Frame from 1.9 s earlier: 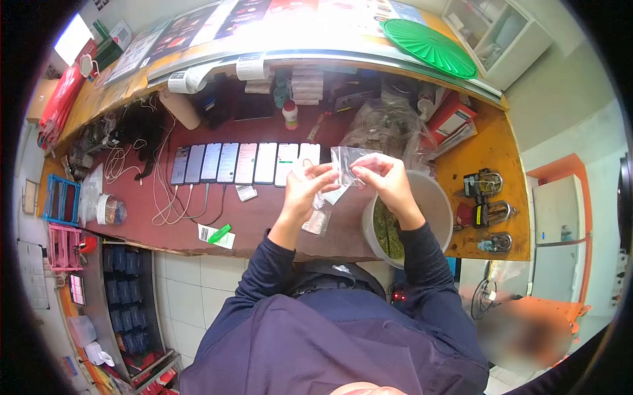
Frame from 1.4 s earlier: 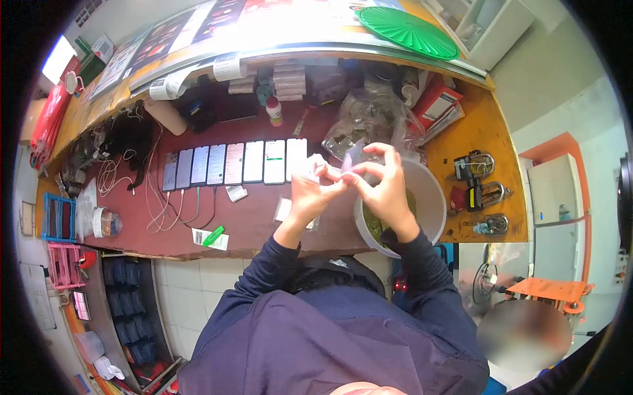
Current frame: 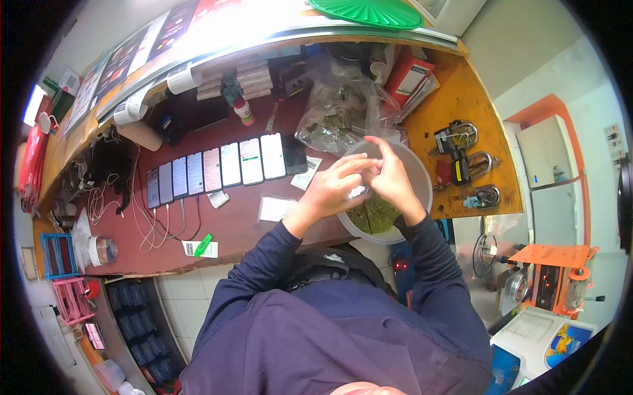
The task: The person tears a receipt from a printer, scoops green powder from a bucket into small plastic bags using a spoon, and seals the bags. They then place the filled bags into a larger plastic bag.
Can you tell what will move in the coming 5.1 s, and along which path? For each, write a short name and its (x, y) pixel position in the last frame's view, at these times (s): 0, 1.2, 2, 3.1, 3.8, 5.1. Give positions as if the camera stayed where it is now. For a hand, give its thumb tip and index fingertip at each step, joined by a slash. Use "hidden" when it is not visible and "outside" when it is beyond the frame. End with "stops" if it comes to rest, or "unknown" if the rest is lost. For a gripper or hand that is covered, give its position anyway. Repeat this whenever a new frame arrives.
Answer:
dark metal spoon: (368, 215) (373, 196) (417, 176) hidden (363, 184) (363, 184)
bunch of empty small zip bags: hidden (293, 179) (375, 174) (325, 181) (279, 181) (284, 187)
small clear zip bag: (357, 189) (318, 171) (393, 178) (370, 195) (347, 122) hidden
left hand: (363, 190)/(357, 180) (324, 179)/(298, 182) (399, 184)/(388, 171) (364, 184)/(335, 183) (277, 153)/(276, 163) (296, 165)/(286, 166)
right hand: (359, 168)/(366, 137) (389, 199)/(386, 196) (435, 189)/(432, 177) (377, 190)/(377, 189) (367, 109)/(365, 115) (310, 168)/(314, 166)

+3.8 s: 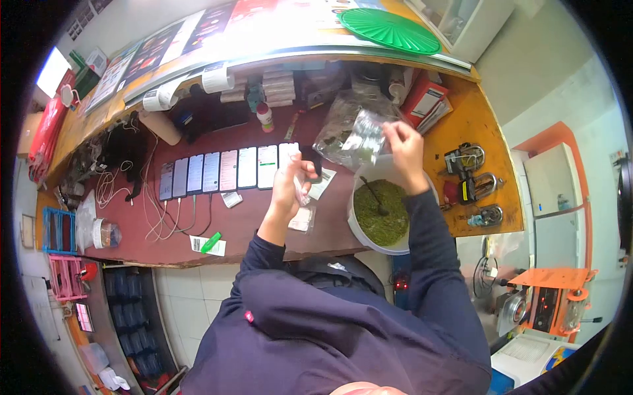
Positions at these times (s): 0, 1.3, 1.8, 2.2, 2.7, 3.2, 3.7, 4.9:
bunch of empty small zip bags: (299, 184) (304, 190) (302, 189) (312, 179) (310, 178) (308, 178) (307, 177) (312, 178)
small clear zip bag: hidden (321, 177) (340, 161) (333, 168) (351, 179) (366, 192) (327, 171) (337, 174)
left hand: (300, 157)/(298, 167) (317, 170)/(307, 170) (314, 162)/(322, 161) (337, 183)/(329, 184) (352, 197)/(344, 188) (363, 205)/(353, 196) (333, 179)/(320, 171) (346, 186)/(319, 185)
right hand: (386, 126)/(383, 131) (331, 174)/(334, 172) (352, 160)/(359, 163) (335, 181)/(345, 172) (360, 186)/(365, 186) (371, 181)/(387, 155) (384, 166)/(383, 175) (393, 207)/(390, 206)

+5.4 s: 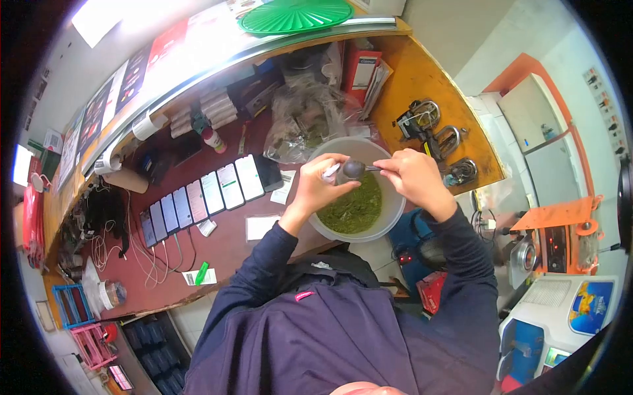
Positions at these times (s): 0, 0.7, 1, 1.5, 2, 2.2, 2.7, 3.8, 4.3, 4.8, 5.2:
dark metal spoon: (368, 169) (352, 197) (352, 197) (352, 197) (352, 197) (352, 197) (352, 197) (352, 197) (352, 197) (352, 197) hidden
bunch of empty small zip bags: (330, 172) (311, 181) (306, 186) (307, 190) (291, 189) (290, 190) (278, 187) (266, 192) (266, 191) (231, 192) (225, 189)
small clear zip bag: (347, 176) (347, 177) (344, 178) (339, 183) (324, 178) (320, 179) (314, 183) (305, 189) (294, 192) (290, 119) hidden
left hand: (355, 181)/(346, 161) (336, 166)/(312, 175) (330, 167)/(305, 176) (333, 175)/(306, 180) (315, 173)/(287, 178) (317, 174)/(287, 180) (310, 174)/(282, 185) (295, 178)/(266, 189) (297, 186)/(264, 194) (232, 165)/(223, 188) (228, 166)/(224, 184)
right hand: (386, 169)/(380, 161) (365, 173)/(359, 179) (362, 175)/(359, 182) (346, 179)/(346, 180) (338, 173)/(336, 179) (333, 173)/(333, 177) (322, 176)/(322, 178) (311, 180)/(312, 180) (301, 186)/(301, 182) (291, 114)/(309, 113) (254, 172)/(256, 172)

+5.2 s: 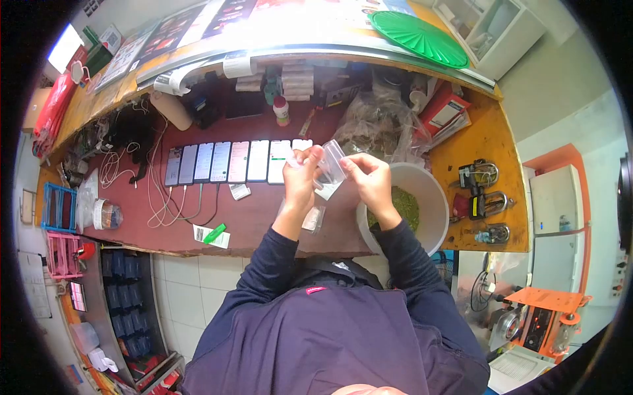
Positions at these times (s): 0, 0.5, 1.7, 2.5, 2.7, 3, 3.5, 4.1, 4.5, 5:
dark metal spoon: hidden hidden hidden (378, 199) (400, 226) (397, 220) (391, 210) (434, 203) (439, 203) (425, 208)
bunch of empty small zip bags: (302, 166) (300, 166) hidden (323, 170) (304, 171) (301, 180) (324, 181) (399, 192) (408, 192) (383, 186)
small clear zip bag: (332, 163) (355, 157) (371, 176) (344, 174) (325, 174) (323, 178) (347, 185) (412, 202) (422, 202) (415, 209)
left hand: (315, 146)/(301, 160) (305, 161)/(301, 146) (367, 188)/(359, 180) (353, 184)/(329, 176) (335, 183)/(310, 179) (332, 188)/(308, 186) (354, 196)/(330, 185) (417, 211)/(404, 195) (427, 209)/(414, 198) (409, 196)/(390, 190)
right hand: (340, 163)/(338, 164) (365, 162)/(360, 159) (379, 179)/(386, 181) (382, 189)/(382, 205) (401, 217)/(402, 218) (400, 204)/(397, 197) (405, 214)/(401, 209) (455, 216)/(451, 206) (440, 224)/(447, 204) (428, 209)/(420, 212)

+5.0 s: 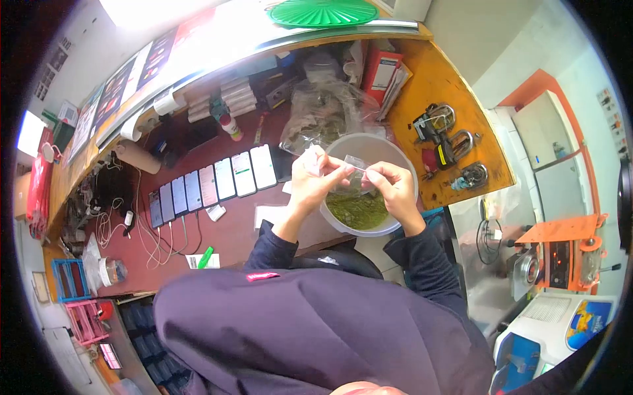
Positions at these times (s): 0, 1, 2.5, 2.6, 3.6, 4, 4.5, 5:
dark metal spoon: (372, 171) (339, 191) stops
bunch of empty small zip bags: (314, 163) (247, 182) (264, 188) (264, 187) hidden hidden hidden hidden
small clear zip bag: (356, 175) (304, 125) hidden hidden hidden hidden hidden hidden
small clear zip bag: hidden hidden (268, 143) (269, 143) (264, 194) (274, 199) (280, 192) (305, 176)
left hand: (346, 164)/(322, 165) (234, 160)/(243, 159) (253, 155)/(269, 159) (254, 158)/(269, 161) (275, 194)/(264, 196) (281, 206)/(277, 204) (286, 203)/(282, 203) (302, 191)/(292, 189)
right hand: (370, 171)/(364, 177) (312, 106)/(315, 111) (284, 144)/(279, 147) (284, 145)/(278, 149) (264, 200)/(267, 196) (282, 198)/(280, 203) (286, 197)/(289, 202) (307, 162)/(318, 143)

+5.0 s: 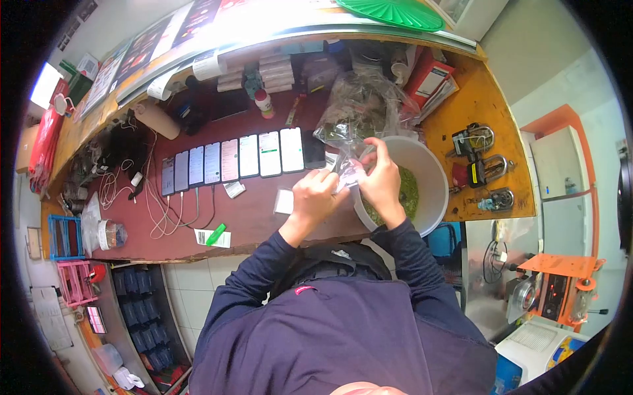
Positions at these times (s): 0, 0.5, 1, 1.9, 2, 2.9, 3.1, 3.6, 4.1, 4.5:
dark metal spoon: (381, 192) (381, 192) (405, 179) (410, 191) (414, 196) hidden hidden (382, 208) stops
bunch of empty small zip bags: hidden hidden (303, 175) (328, 175) (345, 176) (392, 161) (380, 150) (367, 160) (362, 164) (338, 156)
small clear zip bag: (349, 170) (347, 172) (325, 172) (354, 175) (370, 176) (416, 175) (400, 184) (407, 179) (396, 183) (382, 174)
left hand: (343, 185)/(334, 181) (356, 179)/(343, 169) (333, 179)/(309, 178) (361, 189)/(335, 179) (375, 189)/(350, 178) (418, 174)/(395, 164) (406, 161)/(381, 155) (399, 164)/(374, 162) (393, 170)/(366, 167) (372, 161)/(341, 158)
right hand: (355, 157)/(368, 140) (384, 163)/(382, 154) (430, 197)/(415, 187) (431, 196)/(424, 189) (438, 201)/(430, 195) (414, 182)/(416, 175) (411, 185)/(408, 185) (422, 178)/(413, 181) (405, 177)/(404, 175) (398, 172)/(396, 176)

